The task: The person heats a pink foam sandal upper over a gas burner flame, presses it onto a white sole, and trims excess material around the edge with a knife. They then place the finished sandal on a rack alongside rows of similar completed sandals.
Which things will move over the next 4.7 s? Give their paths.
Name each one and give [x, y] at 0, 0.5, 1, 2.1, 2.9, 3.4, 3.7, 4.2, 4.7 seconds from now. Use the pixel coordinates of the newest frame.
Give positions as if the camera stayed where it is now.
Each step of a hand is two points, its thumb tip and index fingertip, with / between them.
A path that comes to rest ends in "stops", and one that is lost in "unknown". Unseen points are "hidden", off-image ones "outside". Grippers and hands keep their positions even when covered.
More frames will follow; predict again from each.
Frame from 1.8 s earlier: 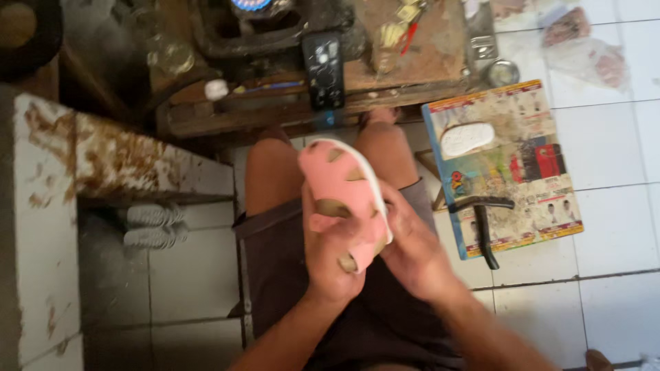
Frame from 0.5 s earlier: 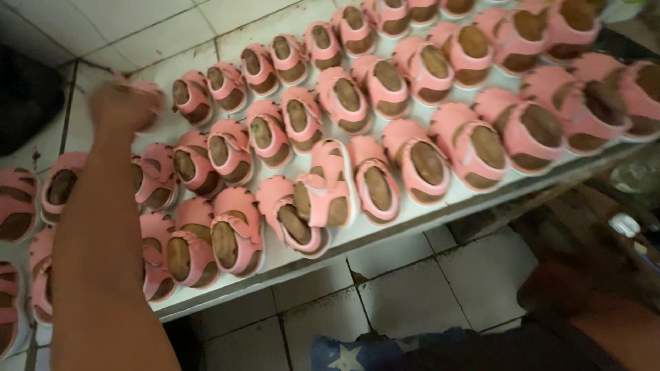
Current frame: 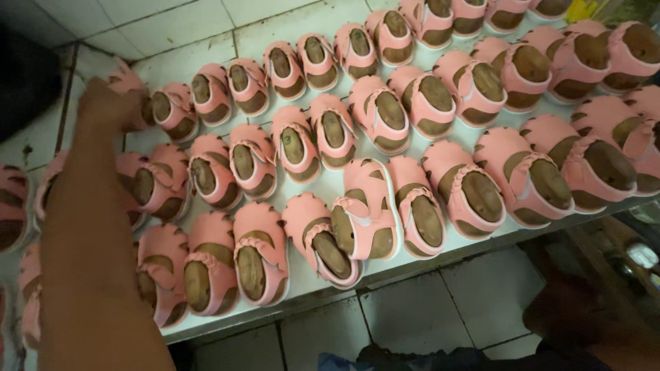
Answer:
pink sandal upper on a shoe last: [128, 95] [91, 19] outside outside outside outside outside outside outside
left hand: [138, 72]/[88, 56] outside outside outside outside outside outside outside outside
right hand: [562, 282]/[586, 270] [567, 291]/[601, 274] outside outside outside outside outside outside outside

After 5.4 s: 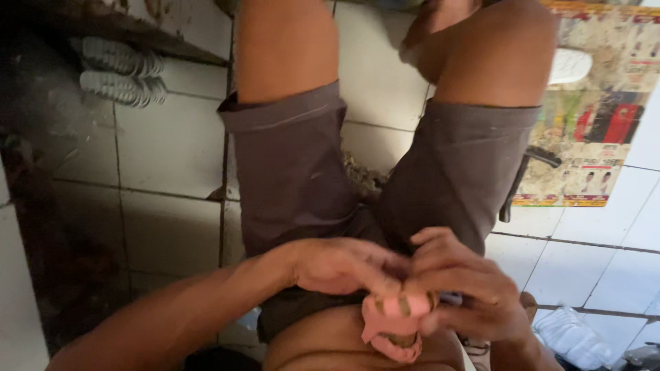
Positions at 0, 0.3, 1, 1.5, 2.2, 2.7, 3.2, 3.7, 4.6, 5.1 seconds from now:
pink sandal upper on a shoe last: [396, 322] [403, 309] [563, 204] [574, 224] outside outside outside outside outside outside
white sandal sole: [568, 66] [568, 66] [568, 66] [580, 68] outside outside outside outside [310, 98] [300, 100]
left hand: [391, 286]/[425, 286] [408, 288]/[417, 276] outside [570, 83]/[580, 53] outside unknown
right hand: [425, 333]/[414, 284] [437, 301]/[427, 231] [622, 199]/[566, 153] [633, 225]/[582, 187] outside outside outside outside outside outside

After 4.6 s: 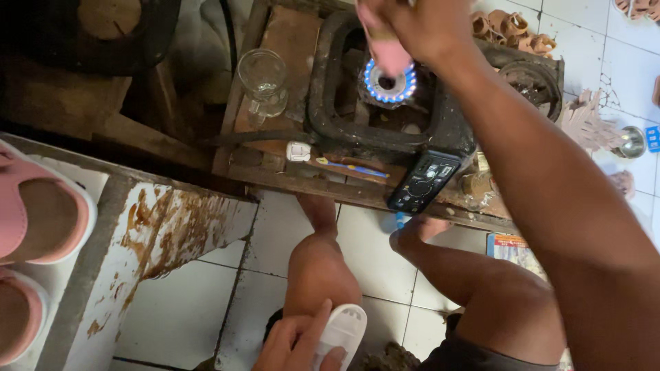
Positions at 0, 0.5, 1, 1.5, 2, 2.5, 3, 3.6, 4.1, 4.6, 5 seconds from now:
pink sandal upper on a shoe last: [384, 36] [413, 85] [490, 140] [596, 215] [593, 282] [606, 290] [582, 328] outside outside outside outside
white sandal sole: [340, 336] [334, 344] [327, 347] [398, 353] [354, 344] [326, 338] [307, 334] outside outside outside outside
left hand: [336, 352]/[325, 312] [333, 351]/[319, 310] [320, 342]/[304, 300] [451, 176]/[456, 141] [493, 138]/[501, 110] [520, 139]/[535, 102] [338, 306]/[319, 244] [361, 354]/[401, 306] outside/[444, 351] outside/[433, 339] outside/[430, 365]
right hand: [385, 17]/[399, 4] [398, 64]/[423, 62] unknown

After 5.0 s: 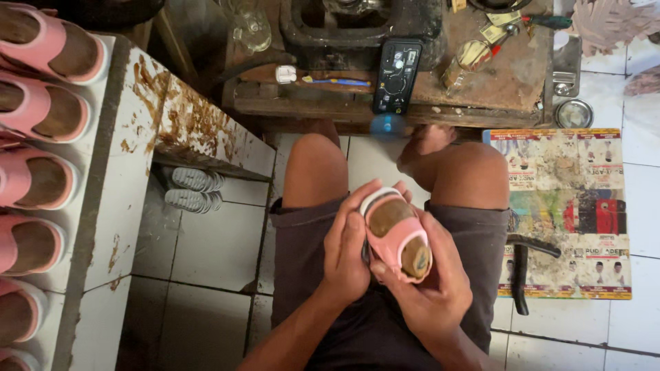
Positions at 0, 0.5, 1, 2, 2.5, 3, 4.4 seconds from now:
pink sandal upper on a shoe last: [397, 235] [389, 272] [388, 274] [385, 282] [394, 278] [395, 281] [421, 350]
white sandal sole: [374, 204] [368, 233] [367, 238] [365, 250] [370, 248] [375, 255] [408, 315]
left hand: [354, 214]/[378, 183] [343, 250]/[371, 216] [342, 252]/[370, 221] [338, 263]/[368, 232] [344, 258]/[371, 232] [348, 266]/[373, 233] [380, 308]/[411, 304]
right hand: [376, 264]/[427, 213] [361, 290]/[415, 245] [360, 285]/[415, 248] [359, 297]/[411, 253] [368, 297]/[413, 252] [368, 296]/[411, 252] [437, 359]/[445, 313]

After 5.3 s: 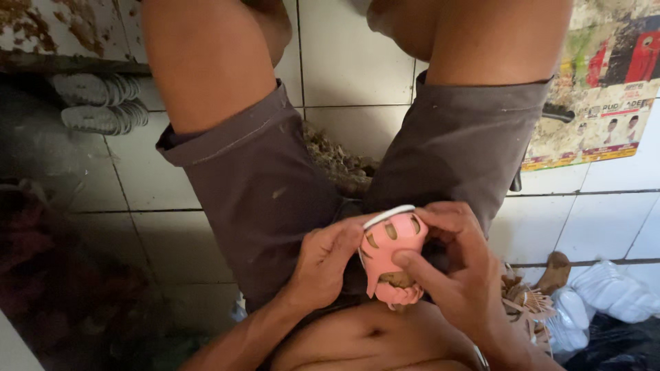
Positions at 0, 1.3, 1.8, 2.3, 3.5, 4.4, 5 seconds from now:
pink sandal upper on a shoe last: [394, 256] outside [387, 68] [351, 198] [394, 186] [364, 176] [371, 166]
white sandal sole: [386, 217] [402, 22] [386, 103] [394, 171] [394, 138] [401, 154] [407, 149]
black metal cobbler's hammer: [547, 115] [547, 115] [547, 115] [547, 115] [547, 115] [526, 122] [523, 140]
left hand: [360, 228]/[380, 219] [429, 22]/outside [407, 113]/[401, 33] [320, 173]/[353, 91] [428, 226]/[388, 120] [349, 161]/[359, 90] [366, 160]/[378, 91]
right hand: [401, 255]/[419, 215] [438, 43]/outside [443, 124]/[400, 128] [377, 254]/[394, 168] [410, 259]/[441, 139] [502, 123]/[538, 83] [505, 124]/[456, 115]

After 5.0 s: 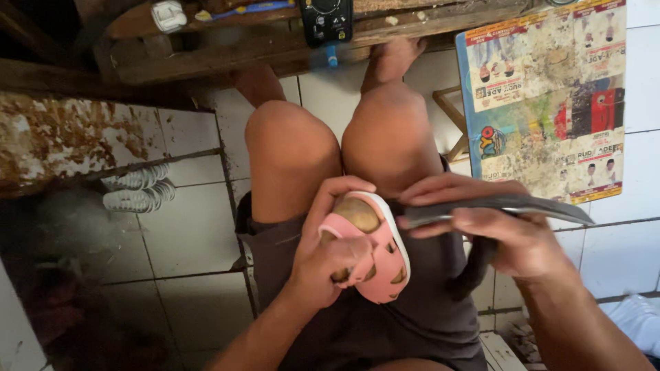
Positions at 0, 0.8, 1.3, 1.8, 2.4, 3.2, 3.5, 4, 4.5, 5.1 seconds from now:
pink sandal upper on a shoe last: [366, 247] [363, 247] [364, 249] [365, 240] [381, 289] [373, 277] [370, 273] [370, 262] [366, 254] [358, 248]
white sandal sole: [393, 232] [390, 226] [395, 234] [394, 219] [394, 267] [400, 251] [401, 259] [398, 241] [391, 235] [383, 213]
black metal cobbler's hammer: [487, 214] [489, 244] [486, 267] [489, 301] [499, 244] [480, 203] [487, 221] [512, 308] [505, 315] [497, 278]
left hand: [361, 244]/[366, 187] [349, 236]/[359, 189] [341, 226]/[357, 183] [312, 208]/[336, 185] [400, 335]/[392, 275] [398, 291]/[389, 252] [382, 264]/[384, 239] [370, 241]/[381, 225] [360, 222]/[371, 220] [368, 236]/[372, 216]
right hand: [463, 212]/[429, 200] [448, 260]/[421, 237] [464, 286]/[430, 263] [460, 300]/[437, 260] [486, 258]/[435, 250] [453, 244]/[416, 230] [443, 251]/[416, 233] [446, 304]/[431, 270] [449, 311]/[430, 284] [433, 280]/[421, 254]

